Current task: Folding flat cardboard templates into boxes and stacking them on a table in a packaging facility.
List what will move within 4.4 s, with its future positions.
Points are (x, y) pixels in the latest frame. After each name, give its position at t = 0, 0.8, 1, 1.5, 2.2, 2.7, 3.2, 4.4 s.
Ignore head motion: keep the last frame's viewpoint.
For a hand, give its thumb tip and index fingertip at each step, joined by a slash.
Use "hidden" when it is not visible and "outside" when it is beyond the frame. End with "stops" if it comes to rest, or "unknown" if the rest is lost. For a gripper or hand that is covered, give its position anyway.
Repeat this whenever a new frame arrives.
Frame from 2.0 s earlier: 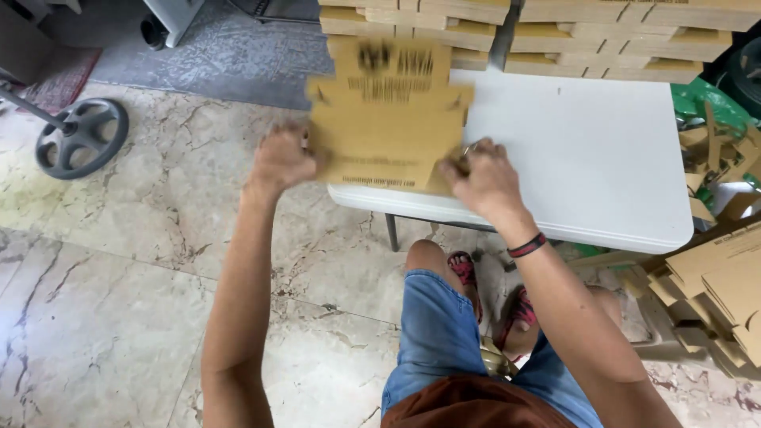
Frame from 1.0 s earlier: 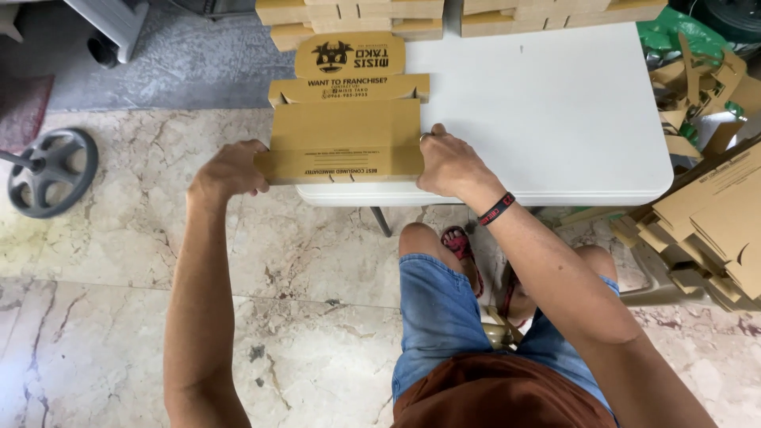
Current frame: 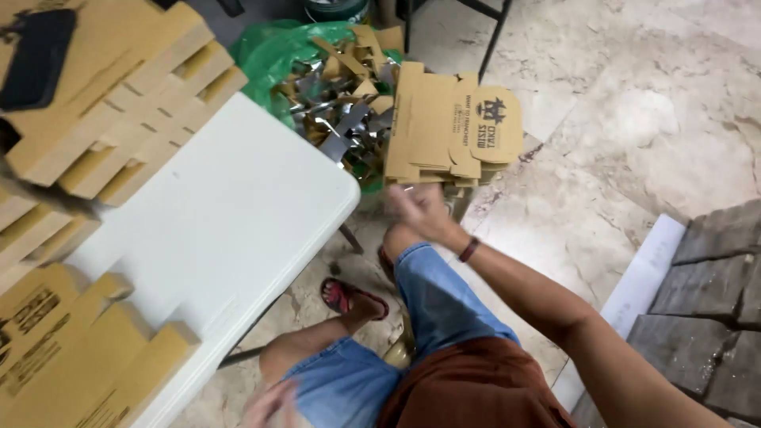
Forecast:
bundle of flat cardboard box templates: (452, 122) (456, 133) (455, 131) (458, 133) (458, 134) (470, 65) (307, 128) (259, 156)
left hand: (320, 369)/(321, 368) (424, 162)/(401, 152) (433, 177)/(408, 156) (421, 181)/(406, 154) (441, 158)/(404, 156) (400, 195)/(379, 167) (198, 255)/(82, 254) (211, 244)/(197, 241)
right hand: (393, 196)/(400, 213) (498, 138)/(510, 141) (495, 138)/(512, 140) (493, 139)/(512, 137) (497, 112)/(494, 120) (520, 50)/(510, 30) (227, 154)/(228, 69) outside

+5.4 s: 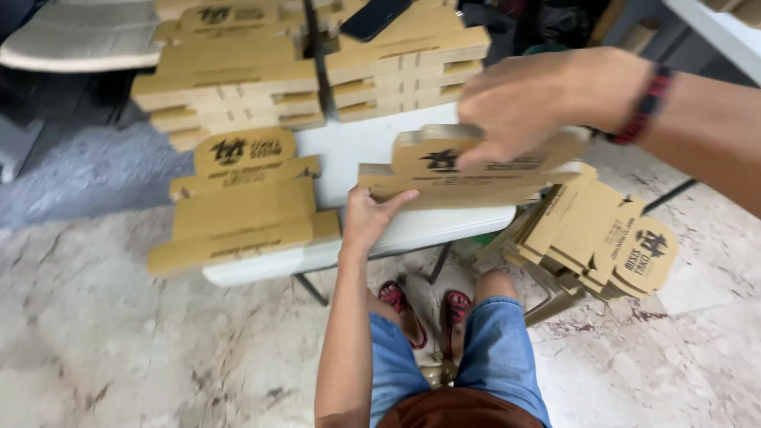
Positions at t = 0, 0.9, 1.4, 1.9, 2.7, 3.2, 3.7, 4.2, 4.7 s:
bundle of flat cardboard box templates: (470, 172) (491, 303) (436, 351) (397, 361) (421, 373) (418, 373) (433, 358) (436, 366) (432, 367)
left hand: (418, 191)/(405, 176) (450, 296)/(443, 318) (389, 325)/(386, 304) (343, 362)/(337, 345) (357, 303)/(366, 322) (361, 296)/(360, 321) (354, 306)/(340, 344) (343, 312)/(339, 355) (339, 315)/(337, 357)
right hand: (458, 170)/(504, 137) (538, 300)/(547, 300) (491, 277)/(497, 301) (416, 295)/(452, 299) (391, 351)/(431, 344) (390, 356)/(428, 347) (452, 301)/(453, 291) (500, 374)/(474, 356) (489, 365)/(473, 360)

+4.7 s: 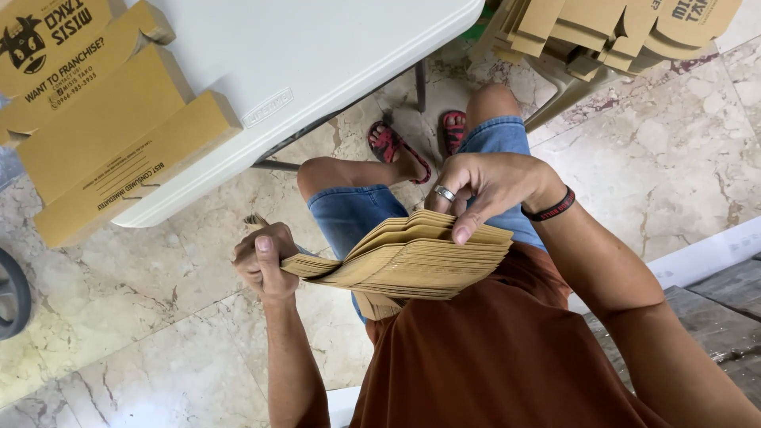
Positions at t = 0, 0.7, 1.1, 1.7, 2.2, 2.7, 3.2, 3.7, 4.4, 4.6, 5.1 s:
bundle of flat cardboard box templates: (390, 259) (378, 257) (373, 261) (372, 271) (365, 264) stops
left hand: (261, 239)/(287, 274) (259, 236)/(284, 272) (256, 244)/(282, 276) (254, 253)/(283, 284) (258, 246)/(281, 278) stops
right hand: (454, 241)/(436, 237) (438, 253)/(400, 217) (436, 252)/(401, 223) (422, 265)/(409, 255) (407, 225)/(420, 225) (409, 235)/(430, 230) (427, 223)/(394, 219) (431, 270)/(395, 235) (427, 271)/(387, 235) (426, 282)/(387, 236) (430, 269)/(397, 232)

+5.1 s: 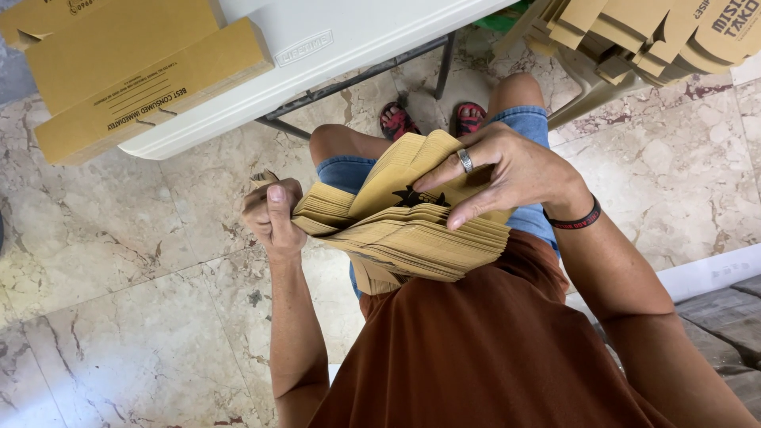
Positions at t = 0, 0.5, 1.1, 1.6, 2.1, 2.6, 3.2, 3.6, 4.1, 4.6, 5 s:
left hand: (275, 189)/(294, 226) (280, 187)/(289, 226) (280, 189)/(280, 227) (278, 191)/(280, 230) (282, 189)/(282, 228) (285, 189)/(281, 228) (287, 189)/(283, 228) (290, 185)/(286, 228) (291, 185)/(286, 226) (292, 183)/(287, 222) (294, 180)/(289, 221)
right hand: (453, 231)/(425, 189) (442, 181)/(411, 172) (444, 237)/(407, 182) (444, 230)/(407, 183) (429, 189)/(403, 176) (434, 251)/(396, 189) (438, 236)/(402, 188) (438, 207)/(394, 196) (428, 254)/(395, 199) (431, 237)/(397, 190) (416, 198)/(397, 172)

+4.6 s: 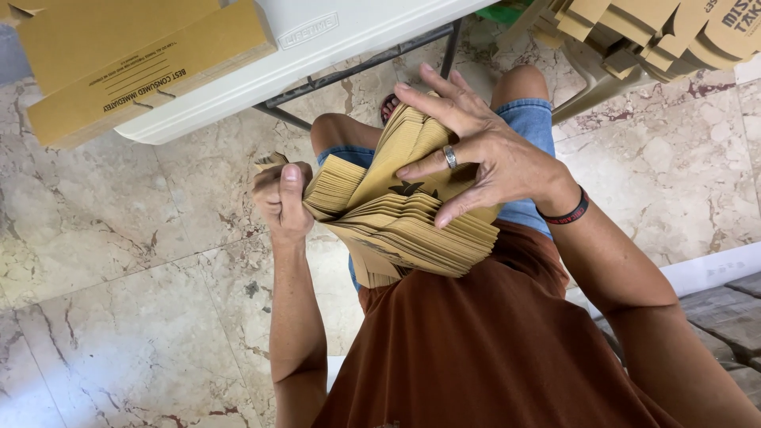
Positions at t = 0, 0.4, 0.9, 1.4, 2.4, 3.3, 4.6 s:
right hand: (436, 226)/(402, 178) (420, 187)/(402, 159) (429, 241)/(392, 178) (428, 232)/(394, 181) (423, 243)/(386, 181) (423, 227)/(391, 182) (413, 258)/(379, 189)

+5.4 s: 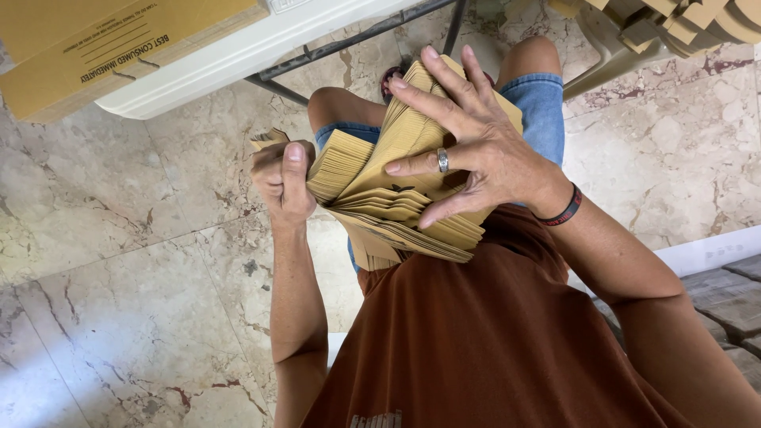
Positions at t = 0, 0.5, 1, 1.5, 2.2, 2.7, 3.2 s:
bundle of flat cardboard box templates: (388, 176) (388, 175) (388, 174) (388, 173) (396, 171) (414, 143) (397, 159)
few loose cardboard box templates: hidden hidden hidden hidden hidden (389, 256) outside
left hand: (298, 147)/(291, 191) (300, 144)/(291, 190) (302, 143)/(295, 187) (302, 143)/(291, 187) (339, 106)/(350, 104) (357, 130)/(360, 97) (384, 123)/(366, 106)
right hand: (414, 228)/(383, 170) (405, 183)/(378, 166) (409, 259)/(375, 179) (411, 245)/(377, 181) (429, 213)/(429, 176) (508, 247)/(458, 232) outside

